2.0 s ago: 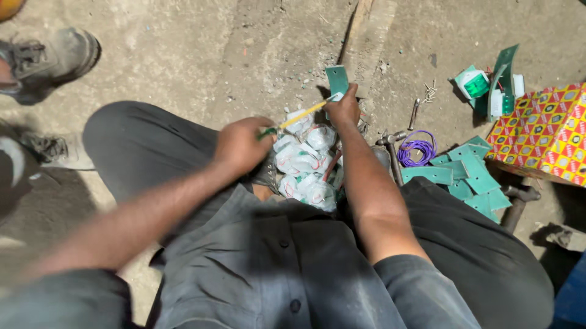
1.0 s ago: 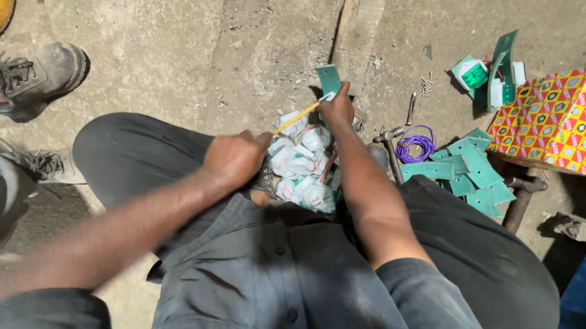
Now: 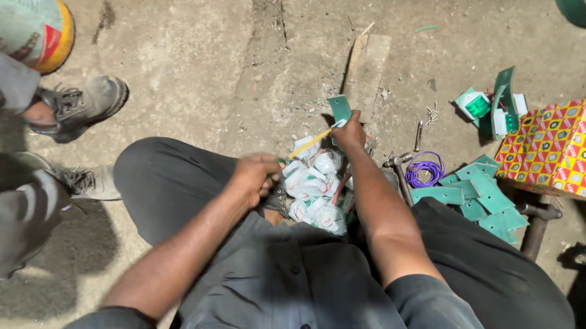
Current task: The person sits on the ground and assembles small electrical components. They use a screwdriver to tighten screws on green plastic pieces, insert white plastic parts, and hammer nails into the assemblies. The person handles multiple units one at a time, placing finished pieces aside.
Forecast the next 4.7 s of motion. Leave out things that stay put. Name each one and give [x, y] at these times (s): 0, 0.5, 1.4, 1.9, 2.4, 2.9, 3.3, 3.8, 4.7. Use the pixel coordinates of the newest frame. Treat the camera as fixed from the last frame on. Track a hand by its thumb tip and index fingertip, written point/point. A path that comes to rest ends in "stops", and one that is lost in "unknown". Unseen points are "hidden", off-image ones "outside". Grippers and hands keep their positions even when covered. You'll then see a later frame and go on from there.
yellow-shaft screwdriver with green handle: [300, 150] [303, 152] [305, 152] [305, 153] [303, 144] [314, 141] [313, 153] [307, 146] [313, 149]
green plate with white and green light module: [341, 118] [341, 120] [341, 121] [340, 123] [341, 122] [344, 121] [347, 129] [343, 117] [349, 120]
left hand: [280, 164]/[279, 157] [284, 168]/[283, 159] [284, 167]/[283, 156] [286, 169]/[285, 157] [280, 165]/[284, 149] [295, 160]/[295, 148] [286, 168]/[289, 155] [286, 169]/[285, 157] [292, 164]/[293, 151]
right hand: [329, 133]/[351, 117] [331, 132]/[352, 117] [330, 135]/[350, 118] [329, 135]/[349, 116] [330, 136]/[351, 119] [334, 131]/[362, 112] stops

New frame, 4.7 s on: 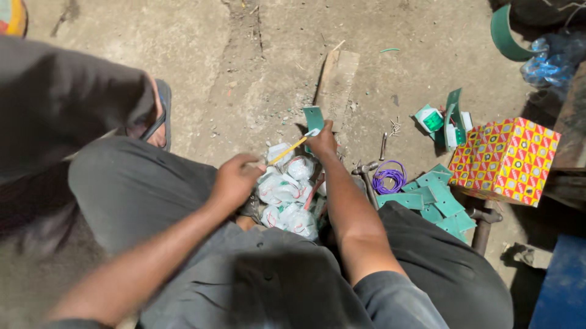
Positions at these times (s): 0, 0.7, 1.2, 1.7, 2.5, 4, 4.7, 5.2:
yellow-shaft screwdriver with green handle: [279, 157] [275, 157] [270, 155] [278, 145] [233, 38] [266, 155] [273, 154] [273, 154]
green plate with white and green light module: [314, 128] [310, 127] [308, 125] [319, 132] [295, 116] [311, 139] [306, 135] [304, 133]
left hand: [258, 173]/[259, 160] [255, 170]/[254, 161] [255, 168]/[253, 161] [243, 164]/[246, 150] [260, 112]/[253, 105] [246, 189]/[239, 170] [251, 179]/[245, 163] [253, 177]/[247, 164]
right hand: [303, 138]/[323, 122] [299, 140]/[321, 123] [299, 140]/[320, 123] [304, 140]/[322, 127] [336, 123]/[319, 123] [302, 142]/[316, 127] [298, 136]/[314, 129] [292, 130]/[313, 130]

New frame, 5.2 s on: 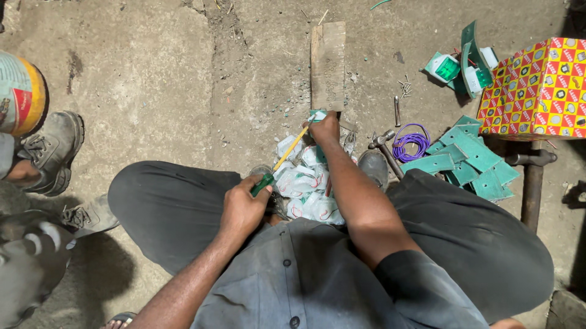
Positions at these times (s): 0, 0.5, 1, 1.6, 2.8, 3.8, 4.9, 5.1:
yellow-shaft screwdriver with green handle: [282, 160] [278, 154] [273, 148] [274, 144] [272, 162] [273, 152] [276, 164] [274, 151]
left hand: [268, 187]/[260, 175] [260, 179]/[257, 170] [249, 164]/[249, 159] [251, 169]/[253, 154] [260, 171]/[257, 168] [254, 169]/[248, 154] [259, 178]/[254, 167] [256, 181]/[254, 161]
right hand: [304, 125]/[326, 118] [306, 126]/[324, 119] [308, 130]/[322, 112] [308, 130]/[323, 112] [305, 132]/[306, 121] [306, 130]/[321, 110] stops

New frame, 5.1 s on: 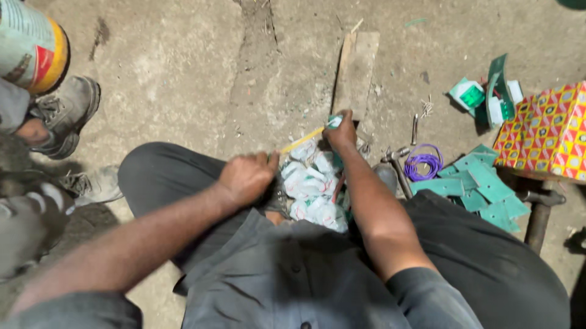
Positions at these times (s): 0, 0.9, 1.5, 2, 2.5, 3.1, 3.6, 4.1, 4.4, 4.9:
yellow-shaft screwdriver with green handle: [293, 146] [300, 152] [296, 154] [297, 158] [300, 156] [297, 156] [297, 153] [293, 148] [295, 147] [296, 142]
left hand: [271, 172]/[272, 153] [281, 167]/[279, 157] [281, 170]/[280, 163] [279, 173]/[278, 162] [282, 166]/[281, 161] [276, 169]/[280, 169] [275, 169]/[279, 168] [273, 164]/[271, 157] [276, 157]/[273, 151] [278, 169]/[278, 156]

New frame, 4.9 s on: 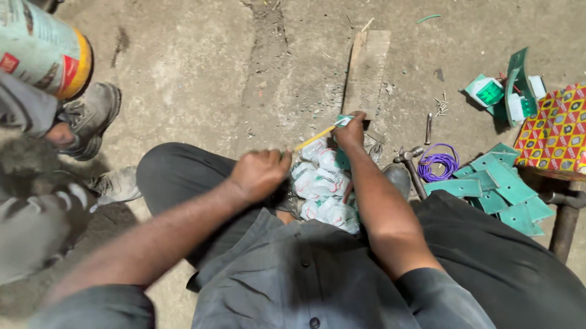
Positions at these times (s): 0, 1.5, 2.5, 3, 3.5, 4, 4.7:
yellow-shaft screwdriver with green handle: [305, 143] [308, 154] [305, 161] [306, 155] [307, 146] [315, 145] [320, 135]

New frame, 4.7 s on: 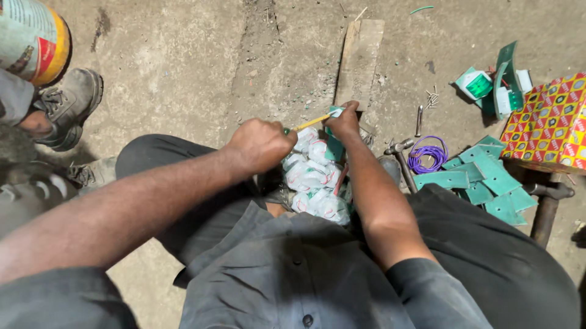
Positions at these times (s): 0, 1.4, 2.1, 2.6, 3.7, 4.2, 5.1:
yellow-shaft screwdriver with green handle: [305, 125] [296, 133] [297, 141] [300, 136] [280, 115] [269, 129] [269, 129]
green plate with white and green light module: [334, 121] [332, 121] [334, 123] [338, 124] [361, 140] [350, 148] [339, 159]
left hand: [276, 156]/[281, 146] [276, 144]/[274, 130] [281, 152]/[276, 143] [282, 156]/[284, 138] [265, 121]/[262, 114] [330, 159]/[337, 136] [321, 156]/[325, 139]
right hand: [324, 124]/[346, 108] [322, 122]/[343, 106] [323, 123]/[345, 107] [327, 125]/[348, 107] [375, 114]/[373, 115] [362, 124]/[333, 107] [338, 120]/[327, 129]

